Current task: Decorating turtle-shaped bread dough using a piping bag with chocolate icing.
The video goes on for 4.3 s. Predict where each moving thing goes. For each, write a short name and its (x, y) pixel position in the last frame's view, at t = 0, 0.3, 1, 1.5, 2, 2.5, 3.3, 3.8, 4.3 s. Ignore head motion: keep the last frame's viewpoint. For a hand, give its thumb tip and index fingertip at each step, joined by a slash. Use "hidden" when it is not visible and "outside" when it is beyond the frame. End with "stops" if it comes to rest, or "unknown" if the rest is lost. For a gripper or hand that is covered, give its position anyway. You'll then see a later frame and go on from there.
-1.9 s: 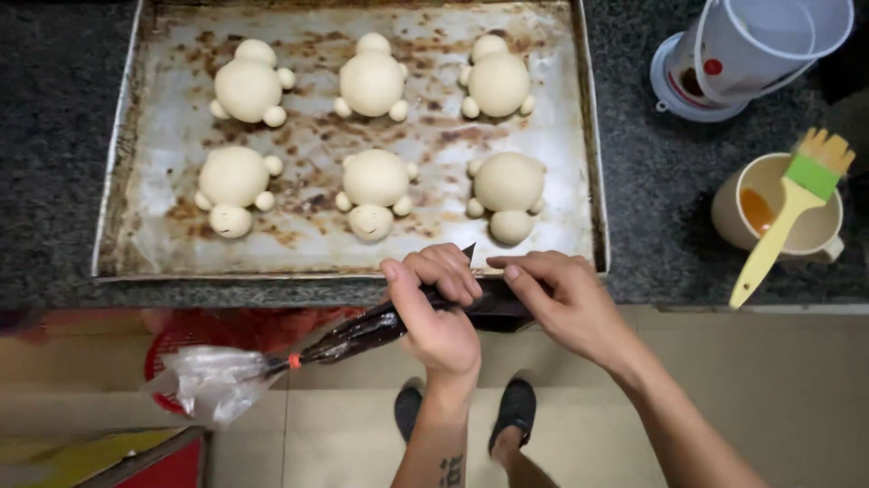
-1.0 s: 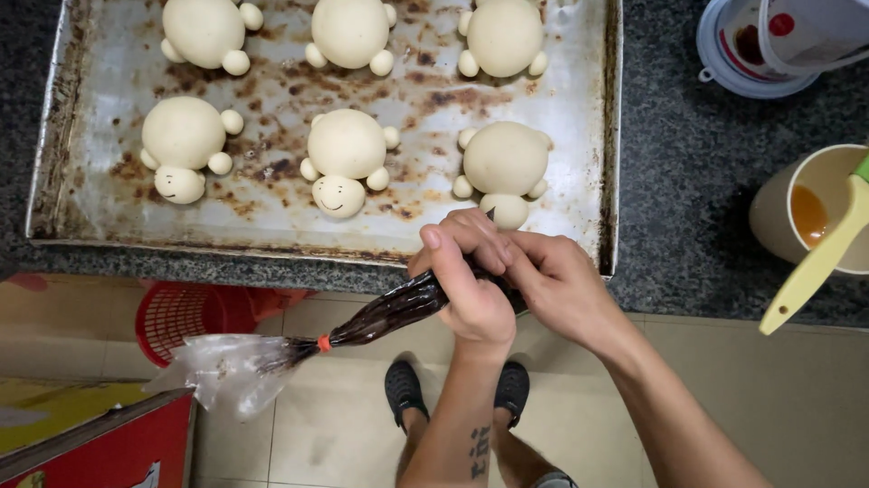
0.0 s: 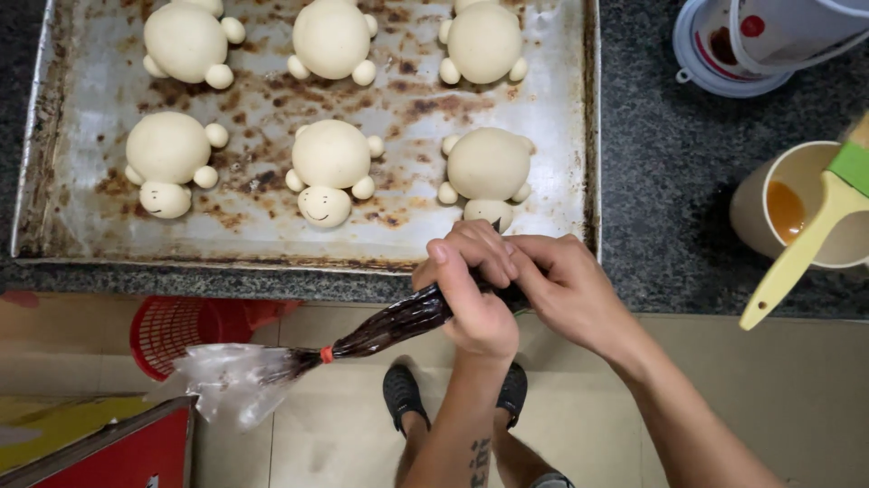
piping bag of chocolate icing: (396, 321) (398, 315) (395, 326) (387, 320) (387, 318) (385, 319) (375, 322) (370, 325) (361, 324)
left hand: (437, 248)/(488, 277) (437, 241)/(489, 274) (435, 248)/(488, 282) (417, 253)/(476, 285) (420, 247)/(475, 284) (417, 250)/(471, 284) (406, 249)/(462, 282) (397, 250)/(456, 281) (391, 252)/(453, 277)
right hand: (508, 252)/(497, 260) (503, 253)/(500, 266) (507, 257)/(500, 261) (505, 266)/(505, 278) (501, 267)/(502, 281) (498, 266)/(500, 281) (490, 265)/(490, 275) (483, 261)/(480, 262) (483, 260)/(476, 260)

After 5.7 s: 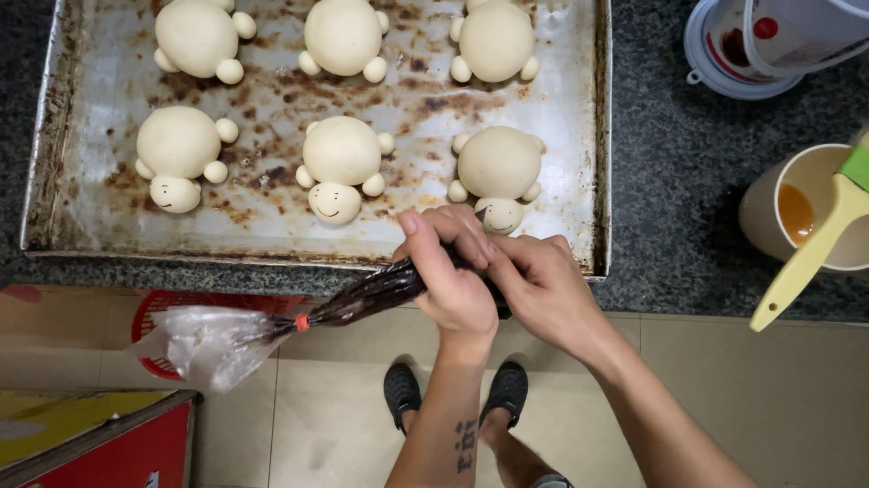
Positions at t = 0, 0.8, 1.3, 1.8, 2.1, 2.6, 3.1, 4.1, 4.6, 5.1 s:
piping bag of chocolate icing: (369, 294) (409, 284) (408, 281) (364, 309) (144, 370) outside outside outside outside outside
metal baking tray with dough turtles: (329, 99) (329, 99) (329, 99) (329, 99) (329, 99) (340, 132) (362, 151) (380, 138) (373, 166) (307, 171)
left hand: (409, 219)/(463, 257) (459, 211)/(503, 257) (459, 205)/(500, 252) (411, 221)/(474, 262) (140, 281)/(264, 314) outside outside outside outside outside
right hand: (488, 251)/(481, 254) (513, 252)/(502, 248) (513, 250)/(503, 247) (520, 242)/(500, 239) (595, 203)/(614, 181) (568, 252)/(582, 220) (537, 314)/(557, 297) (555, 232)/(546, 237) (501, 327)/(486, 317) (300, 394)/(286, 392)

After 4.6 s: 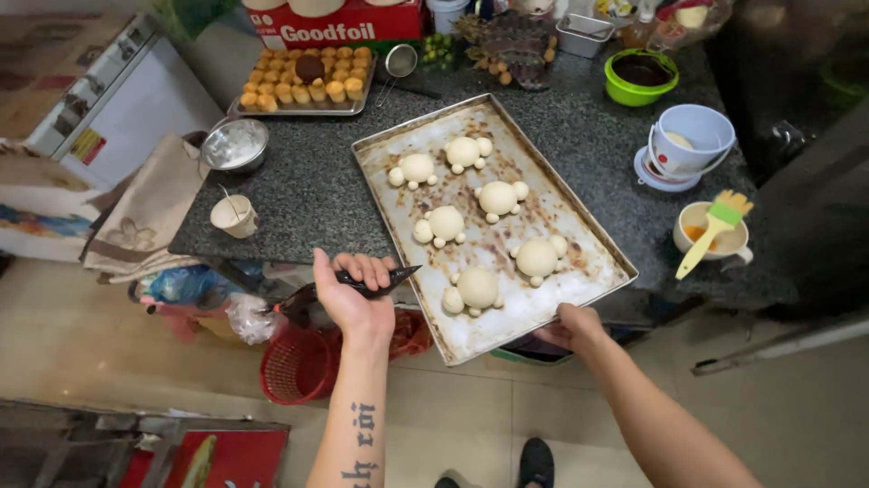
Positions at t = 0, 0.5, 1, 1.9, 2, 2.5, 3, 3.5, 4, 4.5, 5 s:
piping bag of chocolate icing: (310, 294) (251, 313) (300, 270) (333, 221) (327, 221) (269, 218) (227, 204) (240, 209) (281, 209) (280, 201) (314, 200)
metal baking tray with dough turtles: (482, 217) (453, 210) (448, 212) (456, 209) (456, 208) (470, 195) (496, 199) (495, 188) (489, 169) stops
left hand: (314, 250)/(350, 277) (256, 268)/(295, 295) (300, 230)/(338, 253) (333, 183)/(372, 207) (331, 182)/(368, 205) (276, 178)/(312, 205) (243, 169)/(269, 195) (252, 174)/(279, 201) (292, 176)/(321, 199) (283, 174)/(314, 191) (326, 178)/(351, 189)
right hand: (556, 313)/(545, 310) (431, 333)/(418, 337) (526, 215)/(528, 229) (532, 217)/(527, 234) (531, 227)/(521, 237) (494, 265)/(480, 265) (502, 273)/(486, 275) (502, 267)/(487, 272) (478, 256)/(470, 278) (405, 216)/(404, 221) (390, 210)/(382, 222)

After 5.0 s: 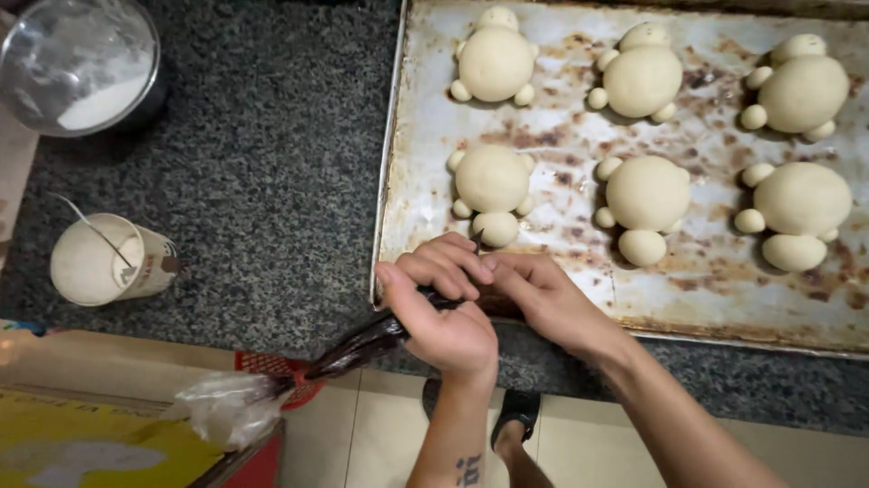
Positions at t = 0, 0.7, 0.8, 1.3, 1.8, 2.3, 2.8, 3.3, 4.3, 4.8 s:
piping bag of chocolate icing: (364, 343) (378, 349) (378, 351) (380, 345) (375, 349) (383, 348) (387, 345) stops
left hand: (381, 272)/(442, 290) (401, 280)/(458, 296) (402, 279)/(457, 296) (406, 272)/(461, 292) (402, 276)/(456, 292) (413, 280)/(467, 297) (416, 274)/(471, 294) (421, 272)/(475, 292) (411, 281)/(466, 304) (417, 274)/(470, 301)
right hand: (493, 270)/(470, 281) (494, 263)/(474, 283) (495, 262)/(473, 280) (495, 258)/(470, 273) (493, 260)/(468, 273) (505, 258)/(482, 273) (506, 259)/(482, 268) (502, 263)/(475, 263) (503, 270)/(490, 294) (505, 267)/(496, 296)

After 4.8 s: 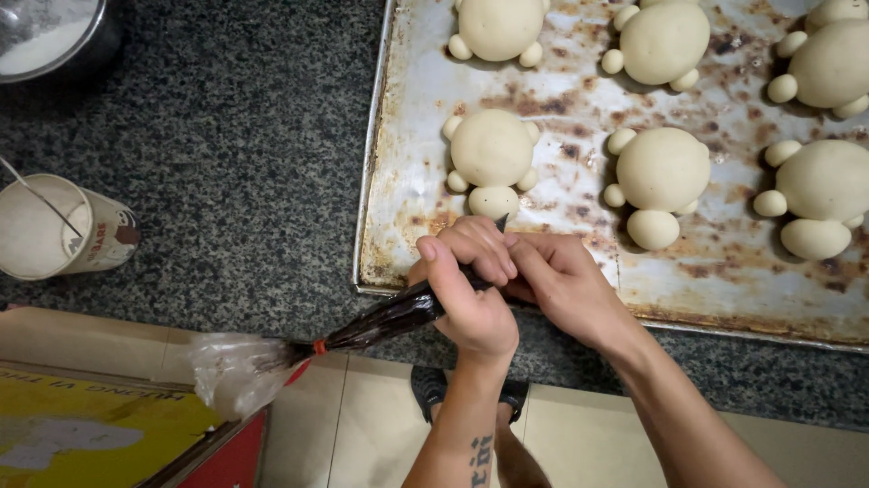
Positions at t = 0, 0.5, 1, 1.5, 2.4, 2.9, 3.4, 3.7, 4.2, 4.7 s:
piping bag of chocolate icing: (388, 319) (384, 321) (373, 324) (366, 328) (357, 311) (364, 296) (365, 294) (360, 300) (377, 277) (381, 275)
left hand: (427, 245)/(482, 276) (419, 248)/(477, 278) (405, 248)/(466, 275) (395, 249)/(457, 271) (389, 235)/(455, 262) (399, 221)/(460, 256) (401, 219)/(460, 251) (396, 224)/(456, 254) (432, 209)/(478, 248) (444, 202)/(479, 248)
right hand: (513, 242)/(501, 274) (504, 243)/(490, 272) (493, 239)/(487, 279) (487, 241)/(480, 277) (489, 239)/(473, 263) (492, 239)/(466, 252) (488, 237)/(464, 250) (487, 238)/(464, 257) (502, 238)/(472, 250) (496, 237)/(471, 252)

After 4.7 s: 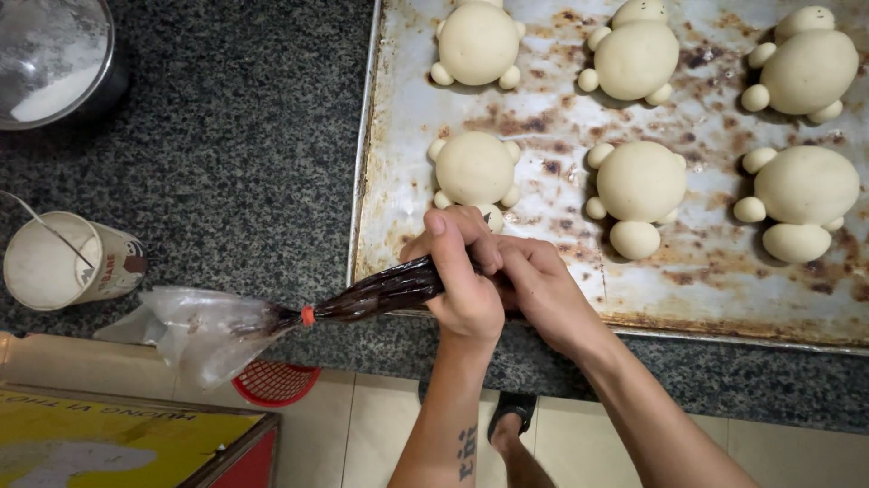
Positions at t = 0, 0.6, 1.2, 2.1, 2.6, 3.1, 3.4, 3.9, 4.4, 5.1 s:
piping bag of chocolate icing: (380, 291) (383, 293) (338, 388) (632, 465) (577, 383) (568, 374) (570, 366) (570, 360) (580, 370) (579, 358)
left hand: (438, 218)/(476, 260) (440, 219)/(483, 258) (360, 311)/(446, 338) (653, 374)/(710, 381) (617, 301)/(659, 323) (618, 291)/(653, 314) (618, 286)/(653, 312) (619, 279)/(652, 307) (631, 293)/(663, 319) (637, 281)/(664, 312)
right hand: (495, 247)/(471, 263) (496, 248)/(470, 262) (542, 282)/(500, 288) (671, 314)/(635, 308) (632, 279)/(616, 300) (625, 277)/(606, 298) (630, 276)/(606, 295) (629, 277)/(606, 297) (636, 279)/(620, 302) (637, 278)/(613, 297)

